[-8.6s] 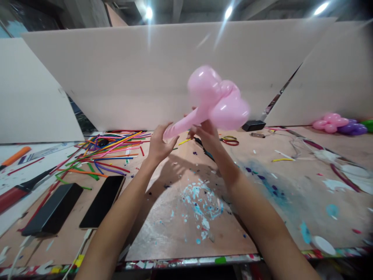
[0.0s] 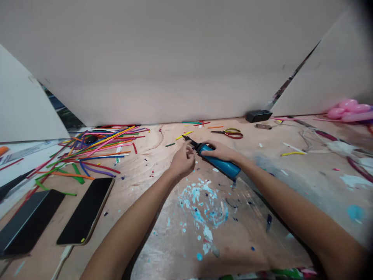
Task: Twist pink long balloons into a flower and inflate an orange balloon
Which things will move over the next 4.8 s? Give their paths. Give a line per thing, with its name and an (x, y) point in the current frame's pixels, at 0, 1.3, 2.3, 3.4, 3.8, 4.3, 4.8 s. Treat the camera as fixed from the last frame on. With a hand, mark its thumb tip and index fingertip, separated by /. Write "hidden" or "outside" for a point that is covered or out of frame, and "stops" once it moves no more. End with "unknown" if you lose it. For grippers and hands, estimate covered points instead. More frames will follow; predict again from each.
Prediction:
blue balloon hand pump: (218, 161) (196, 163) (198, 163) (202, 172) (203, 170) stops
left hand: (194, 155)/(192, 144) (178, 138)/(181, 139) (193, 147)/(193, 141) (195, 151)/(188, 149) (195, 150)/(193, 147) (198, 150)/(195, 143) (197, 150)/(195, 144)
right hand: (201, 153)/(200, 144) (232, 123)/(223, 128) (349, 147)/(325, 141) (333, 145)/(312, 140) (325, 143)/(312, 141) (335, 141)/(315, 138) (356, 133)/(336, 124)

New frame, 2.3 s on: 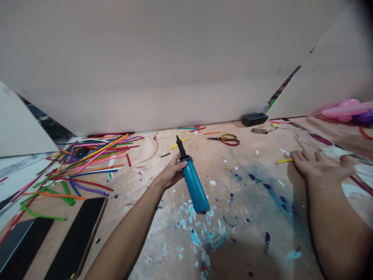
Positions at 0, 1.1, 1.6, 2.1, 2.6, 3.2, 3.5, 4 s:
pink twisted flower balloon: (349, 110) hidden hidden hidden (350, 139) (254, 129) (190, 141) (171, 141)
blue balloon hand pump: (193, 181) (198, 189) (199, 189) (200, 187) (200, 187) (202, 190) (219, 198) (219, 198)
left hand: (188, 163)/(188, 153) (191, 165)/(183, 162) (190, 165)/(188, 161) (193, 164)/(190, 155) (192, 164)/(190, 156) (192, 163)/(188, 153) (187, 157)/(173, 125) (176, 143)/(162, 129)
right hand: (343, 155)/(319, 147) (328, 153)/(307, 146) (319, 150)/(307, 148) (329, 150)/(310, 145) (351, 146)/(331, 135) (255, 125)/(242, 127) (198, 137)/(198, 148) (178, 146)/(185, 129)

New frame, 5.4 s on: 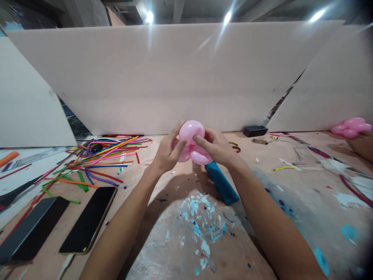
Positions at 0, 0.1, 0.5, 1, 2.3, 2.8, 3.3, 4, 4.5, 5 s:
pink twisted flower balloon: (192, 143) (192, 141) (194, 139) (185, 137) (173, 129) (174, 129) (169, 128) (163, 132) (165, 131) (152, 131)
left hand: (188, 141)/(186, 124) (187, 139)/(183, 124) (191, 139)/(182, 125) (184, 133)/(180, 125) (152, 120)/(167, 124) (179, 131)/(187, 128) (176, 135)/(184, 133) (178, 149)/(179, 136) (186, 144)/(178, 140) (172, 131)/(168, 133)
right hand: (192, 136)/(190, 133) (192, 135)/(193, 133) (192, 134)/(194, 132) (189, 142)/(188, 137) (191, 147)/(189, 137) (188, 144)/(185, 159) (188, 137)/(177, 155) (184, 145)/(179, 165) (176, 150)/(180, 158) (167, 145)/(171, 146)

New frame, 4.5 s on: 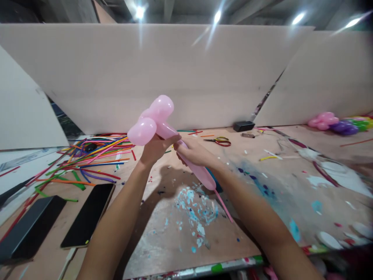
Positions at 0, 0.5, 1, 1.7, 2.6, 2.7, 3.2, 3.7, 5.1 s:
pink twisted flower balloon: (162, 127) (150, 127) (149, 114) (155, 115) (152, 127) (152, 129) (157, 131) (161, 137) (164, 145)
left hand: (182, 138)/(175, 135) (169, 126)/(165, 129) (168, 137)/(169, 127) (174, 136)/(165, 129) (156, 121)/(157, 125) (155, 120)/(156, 127) (163, 132)/(161, 134) (170, 143)/(173, 138) (171, 148)/(171, 140)
right hand: (174, 143)/(177, 151) (164, 140)/(168, 141) (176, 135)/(169, 149) (169, 142)/(167, 145) (164, 149)/(164, 141) (163, 151)/(164, 145) (171, 152)/(166, 142) (180, 151)/(173, 140) (178, 153)/(181, 147)

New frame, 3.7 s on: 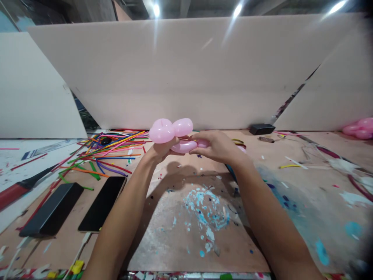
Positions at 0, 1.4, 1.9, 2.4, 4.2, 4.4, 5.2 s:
pink twisted flower balloon: (173, 134) (176, 142) (176, 144) (169, 135) (175, 135) (178, 117) (158, 131)
right hand: (192, 149)/(185, 138) (189, 151)/(192, 145) (185, 143)/(188, 139) (192, 136)/(198, 136) (191, 140)/(196, 140) (190, 140)/(194, 144) (176, 141)/(168, 155)

